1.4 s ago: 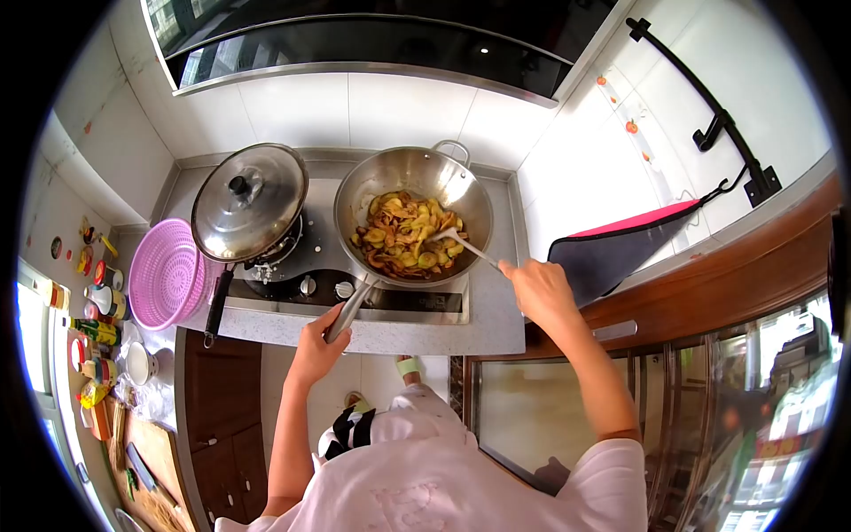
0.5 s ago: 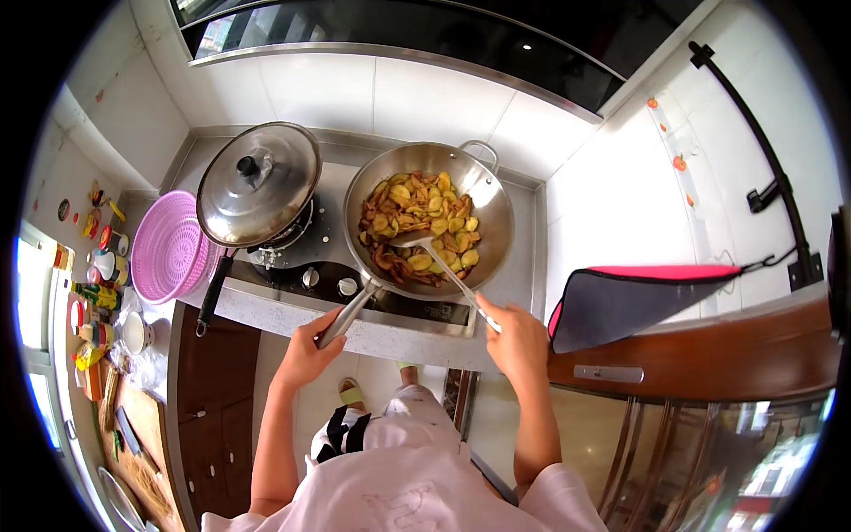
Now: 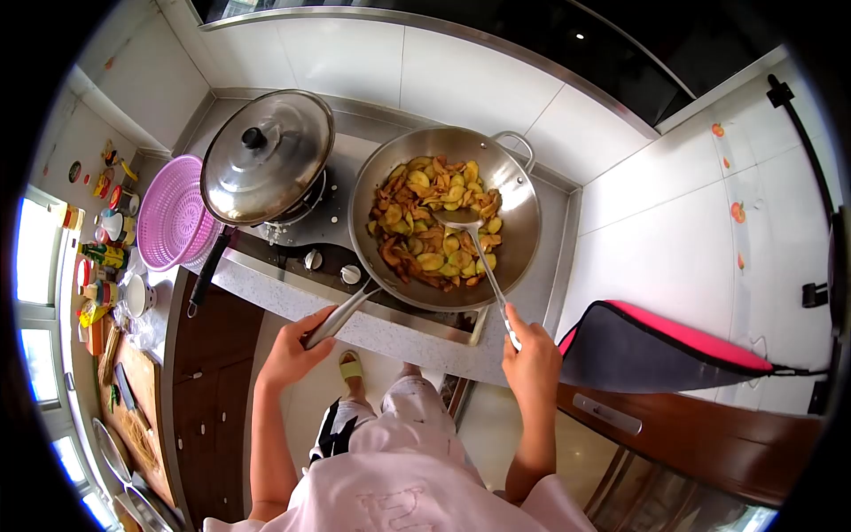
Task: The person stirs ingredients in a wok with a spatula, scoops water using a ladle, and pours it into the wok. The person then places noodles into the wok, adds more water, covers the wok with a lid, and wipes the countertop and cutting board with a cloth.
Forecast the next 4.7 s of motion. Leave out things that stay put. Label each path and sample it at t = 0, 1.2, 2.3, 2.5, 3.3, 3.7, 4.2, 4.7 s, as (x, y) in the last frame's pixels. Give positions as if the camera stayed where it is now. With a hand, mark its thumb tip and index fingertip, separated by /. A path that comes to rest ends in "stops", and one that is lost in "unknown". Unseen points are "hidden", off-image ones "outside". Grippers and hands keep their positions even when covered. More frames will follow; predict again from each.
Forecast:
metal spatula: (484, 265) (446, 320) (528, 301) (533, 262) (521, 266) (487, 189) (438, 271) (472, 290)
right hand: (513, 341)/(510, 309) (479, 373)/(475, 344) (575, 320)/(587, 340) (576, 268)/(585, 287) (557, 303)/(564, 303) (539, 214)/(537, 209) (519, 316)/(484, 289) (517, 342)/(513, 328)

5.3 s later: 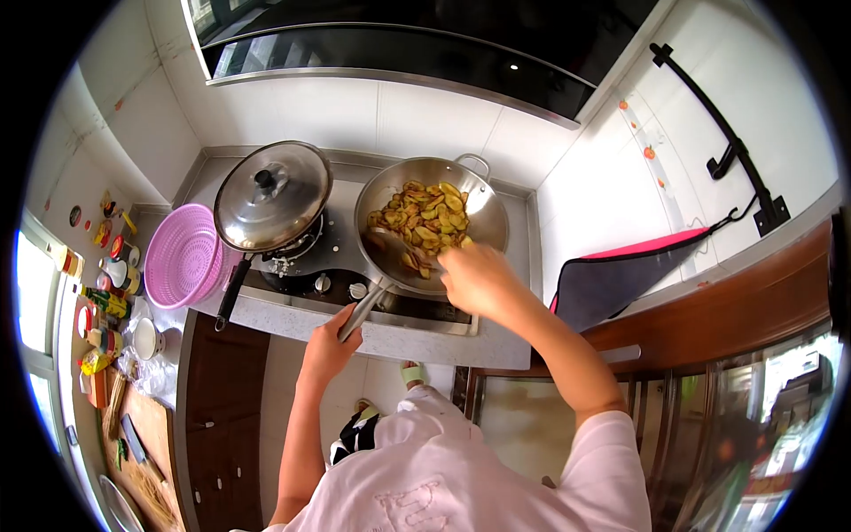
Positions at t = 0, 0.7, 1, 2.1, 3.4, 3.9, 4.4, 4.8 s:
metal spatula: (415, 255) (505, 233) (467, 232) (439, 199) (453, 273) (436, 248) (457, 259) (467, 271)
right hand: (448, 278)/(451, 270) (539, 238)/(548, 254) (489, 249)/(485, 249) (479, 212)/(471, 204) (500, 324)/(482, 297) (468, 306)/(454, 278) (495, 319)/(483, 285) (503, 324)/(500, 295)

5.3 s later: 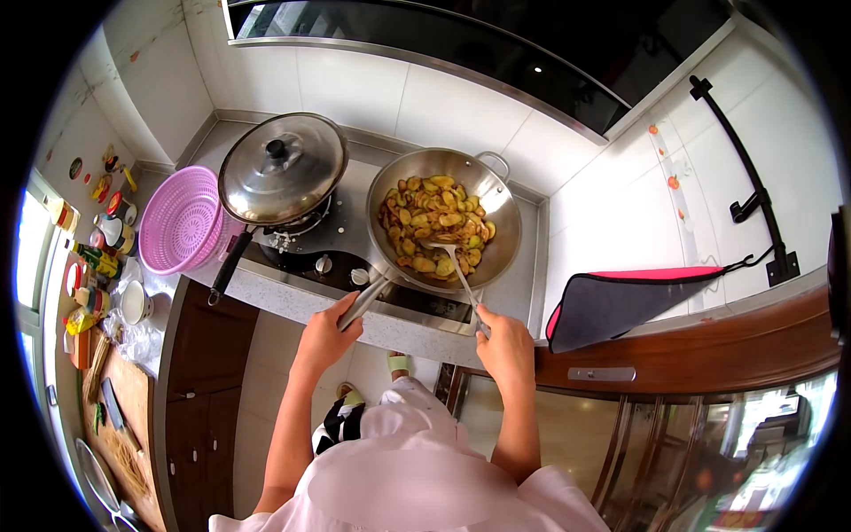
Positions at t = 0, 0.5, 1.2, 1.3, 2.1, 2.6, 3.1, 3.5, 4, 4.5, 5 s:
metal spatula: (461, 275) (463, 273) (483, 281) (494, 285) (484, 278) (517, 233) (471, 242) (522, 225) (457, 200) (503, 269) (494, 250)
right hand: (481, 335)/(482, 307) (484, 331)/(488, 306) (513, 329)/(514, 307) (527, 333)/(526, 310) (532, 312)/(528, 299) (552, 234)/(558, 248) (505, 290)/(507, 270) (551, 243)/(556, 245) (508, 223)/(492, 208) (565, 301)/(541, 280) (539, 325)/(527, 289)

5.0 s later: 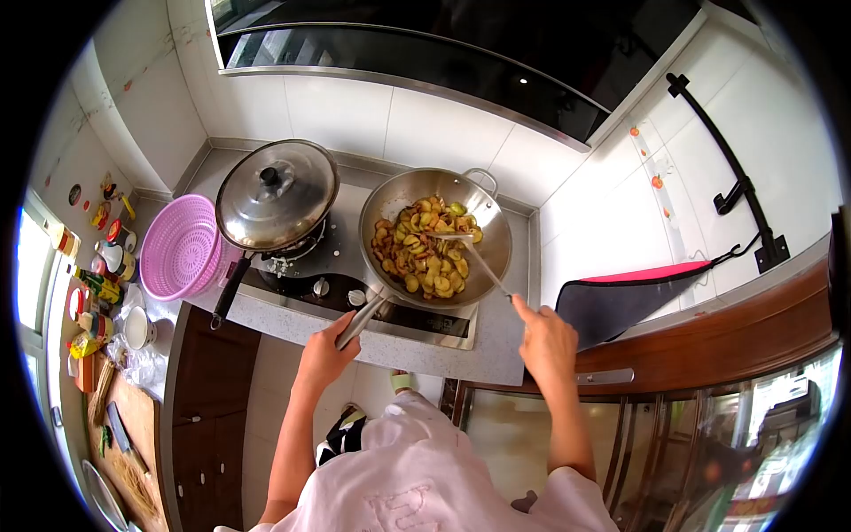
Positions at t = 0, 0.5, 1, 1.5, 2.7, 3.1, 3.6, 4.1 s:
metal spatula: (481, 263) (451, 293) (391, 374) hidden hidden hidden hidden hidden
left hand: (357, 341)/(352, 313) (350, 342)/(332, 309) (228, 411)/(223, 397) (190, 520)/(185, 515) unknown
right hand: (532, 333)/(517, 299) (481, 353)/(483, 316) (270, 386)/(248, 359) (171, 486)/(153, 483) unknown

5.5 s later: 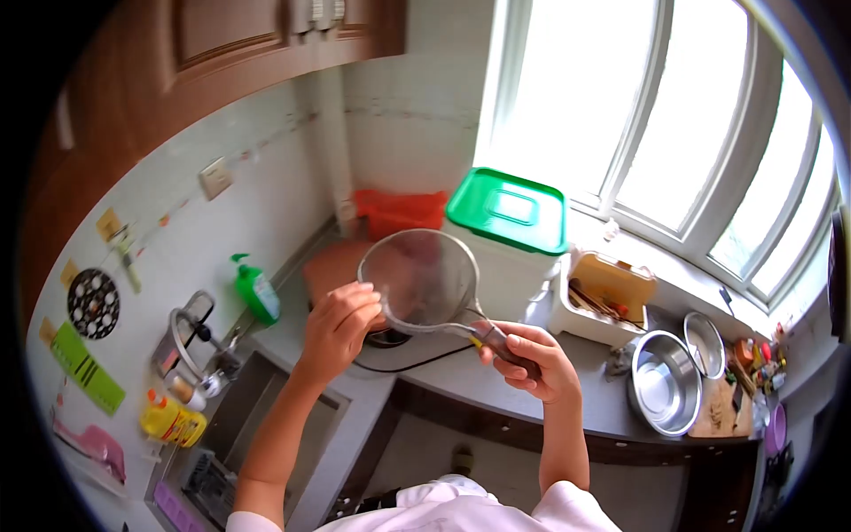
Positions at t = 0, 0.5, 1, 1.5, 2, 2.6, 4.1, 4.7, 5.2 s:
clear plastic water ladle: (428, 285) (623, 228) (620, 212) (603, 212) (522, 229) (498, 260) (488, 222) (540, 210) (585, 247)
green bucket lid: (509, 210) (514, 209) (517, 205) (526, 173) (510, 120) (509, 123) (515, 115) (526, 125) (543, 148)
left hand: (381, 316)/(377, 304) (519, 251)/(525, 240) (520, 250)/(524, 237) (526, 185)/(521, 172) (493, 102)/(491, 101) (509, 134)/(508, 118) (512, 128)/(512, 113) (515, 138)/(515, 125) (520, 203)/(526, 187)
right hand: (514, 334)/(479, 323) (643, 280)/(631, 269) (641, 261)/(630, 253) (624, 256)/(614, 248) (538, 231)/(534, 242) (514, 257)/(514, 259) (523, 217)/(531, 231) (578, 229)/(577, 246) (620, 274)/(615, 292)

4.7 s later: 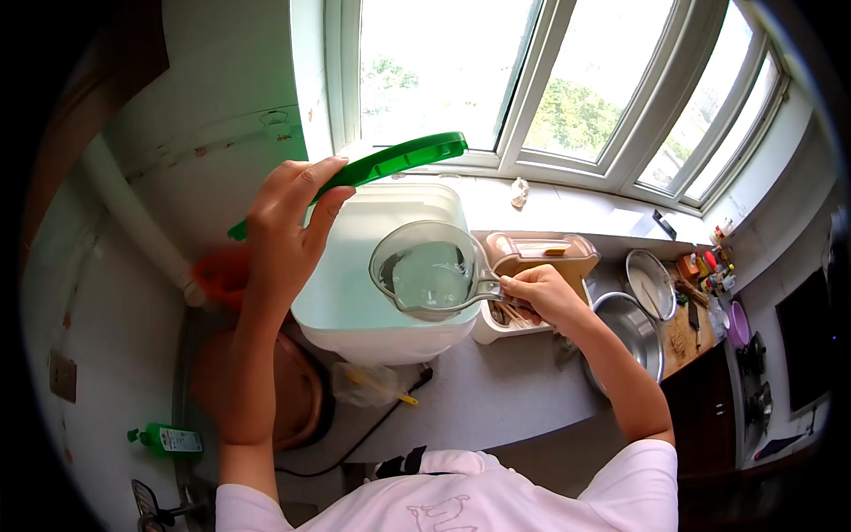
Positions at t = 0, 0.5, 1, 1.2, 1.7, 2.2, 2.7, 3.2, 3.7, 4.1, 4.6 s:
clear plastic water ladle: (432, 271) (519, 312) (581, 399) (619, 426) (698, 471) (739, 468) (774, 436) (781, 407) (776, 405) (778, 406) (780, 413)
green bucket lid: (362, 173) (450, 258) (510, 300) (532, 317) (715, 428) hidden hidden hidden hidden hidden hidden
left hand: (349, 187)/(342, 159) (398, 294)/(399, 270) (423, 333)/(432, 316) (446, 338)/(449, 314) (676, 441)/(685, 429) (734, 418)/(738, 414) (764, 403)/(766, 401) (769, 384)/(770, 383) (774, 379)/(775, 378) (773, 384)/(774, 383) (771, 387)/(772, 385)
right hand: (500, 277)/(504, 304) (579, 345)/(573, 371) (611, 437)/(598, 451) (636, 463)/(623, 473) (692, 499)/(683, 505) (731, 487)/(727, 489) (769, 450)/(766, 451) (778, 419)/(775, 422) (776, 416)/(774, 419) (778, 418)/(777, 420) (779, 425)/(779, 425)

